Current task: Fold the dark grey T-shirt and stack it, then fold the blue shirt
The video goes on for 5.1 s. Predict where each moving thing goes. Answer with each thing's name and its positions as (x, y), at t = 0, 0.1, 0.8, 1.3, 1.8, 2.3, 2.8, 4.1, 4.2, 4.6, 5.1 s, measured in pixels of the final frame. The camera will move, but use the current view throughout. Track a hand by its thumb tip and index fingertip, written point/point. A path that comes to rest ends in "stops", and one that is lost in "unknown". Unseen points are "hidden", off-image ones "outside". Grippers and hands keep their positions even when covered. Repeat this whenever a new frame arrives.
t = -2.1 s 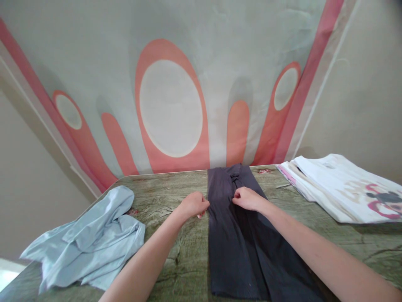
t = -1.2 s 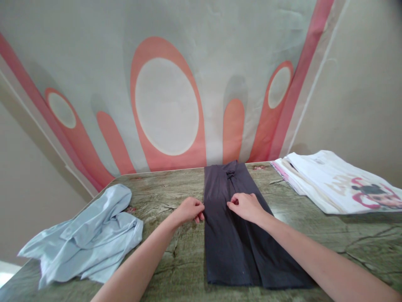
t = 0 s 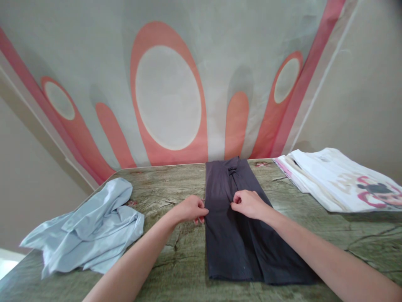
dark grey T-shirt: (242, 220) (241, 220) (241, 222) (239, 219) (240, 221) (241, 218) (241, 218) (240, 217) (240, 217) (240, 215) (246, 235)
left hand: (208, 213)/(202, 220) (207, 214)/(202, 221) (210, 219)/(203, 224) (221, 258)/(226, 231) (217, 266)/(223, 237) (216, 265)/(225, 244) (224, 298)/(231, 272) outside/(234, 273) outside/(234, 274) outside/(234, 277) (236, 272)/(237, 263)
right hand: (233, 205)/(235, 207) (234, 205)/(237, 208) (234, 213)/(240, 217) (235, 219)/(240, 222) (239, 234)/(234, 216) (240, 235)/(237, 228) (241, 246)/(238, 236) (246, 256)/(249, 259) (242, 251)/(243, 253) (233, 265)/(222, 230) outside/(224, 263)

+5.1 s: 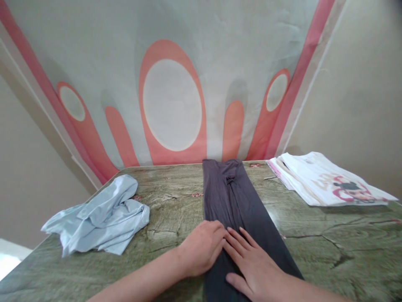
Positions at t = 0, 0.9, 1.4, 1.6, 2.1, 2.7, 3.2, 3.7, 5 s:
dark grey T-shirt: (237, 220) (235, 219) (234, 217) (234, 214) (233, 212) (236, 214) (237, 218) stops
left hand: (227, 245)/(230, 241) (216, 194)/(218, 187) (221, 196)/(218, 184) (221, 196)/(217, 183) (210, 178)/(206, 171) (228, 194)/(228, 186) (227, 199)/(232, 191) (227, 196)/(228, 194) (216, 200)/(214, 199)
right hand: (230, 282)/(219, 242) (223, 201)/(220, 188) (225, 194)/(222, 184) (220, 190)/(218, 179) (220, 191)/(218, 181) (243, 178)/(239, 178) (240, 194)/(234, 189) (238, 198)/(232, 198) (236, 205)/(230, 202)

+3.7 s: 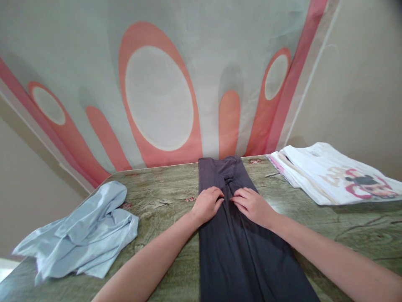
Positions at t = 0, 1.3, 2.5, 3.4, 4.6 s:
left hand: (224, 200)/(225, 198) (212, 206)/(210, 204) (196, 204)/(194, 206) (210, 243)/(209, 237) (228, 181)/(228, 182)
right hand: (236, 203)/(230, 202) (234, 211)/(227, 207) (241, 211)/(226, 208) (241, 210)/(229, 210) (239, 210)/(244, 216)

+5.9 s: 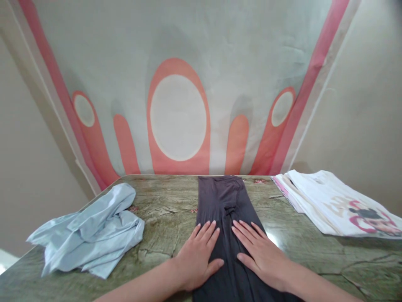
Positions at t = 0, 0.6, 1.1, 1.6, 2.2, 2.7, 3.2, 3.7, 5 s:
dark grey T-shirt: (227, 235) (226, 227) (224, 220) (224, 219) (229, 218) stops
left hand: (224, 262)/(222, 232) (212, 189)/(211, 182) (197, 177)/(197, 174) (199, 176)/(201, 177) (224, 183)/(227, 180) (233, 190)/(232, 183) (205, 175)/(204, 173) (205, 175)/(203, 175) (231, 198)/(230, 187)
right hand: (241, 256)/(232, 230) (217, 192)/(215, 184) (207, 197)/(209, 187) (207, 196)/(209, 186) (231, 174)/(228, 175) (237, 178)/(235, 177) (237, 175)/(237, 176) (235, 176)/(236, 175) (233, 184)/(237, 187)

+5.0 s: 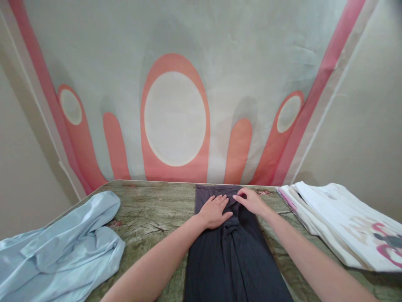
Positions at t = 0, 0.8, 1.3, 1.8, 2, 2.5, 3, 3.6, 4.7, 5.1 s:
dark grey T-shirt: (231, 242) (238, 287) outside outside (244, 288) (226, 220) (225, 219) (228, 217) (231, 213) (231, 216)
left hand: (233, 214)/(231, 200) outside unknown
right hand: (235, 196)/(239, 199) outside unknown

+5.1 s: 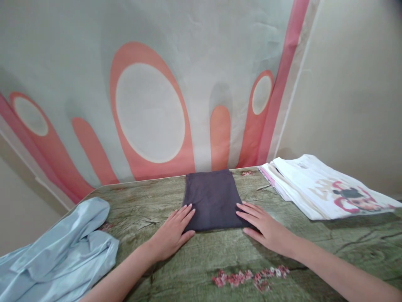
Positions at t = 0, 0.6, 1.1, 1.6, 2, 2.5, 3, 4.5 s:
dark grey T-shirt: (214, 200) (219, 200) (215, 199) (208, 205) (213, 199) (216, 203) (220, 206) (212, 202)
left hand: (193, 233)/(198, 212) (194, 261)/(205, 250) (213, 253)/(216, 226) (224, 283)/(230, 243) (185, 217)/(187, 204) (221, 291)/(223, 247) (186, 223)/(188, 206) (172, 227)/(190, 211)
right hand: (246, 230)/(236, 214) (262, 211)/(252, 203) (226, 223)/(220, 205) (224, 194)/(231, 204) (214, 223)/(213, 206) (243, 192)/(241, 180) (230, 200)/(230, 190) (251, 234)/(232, 219)

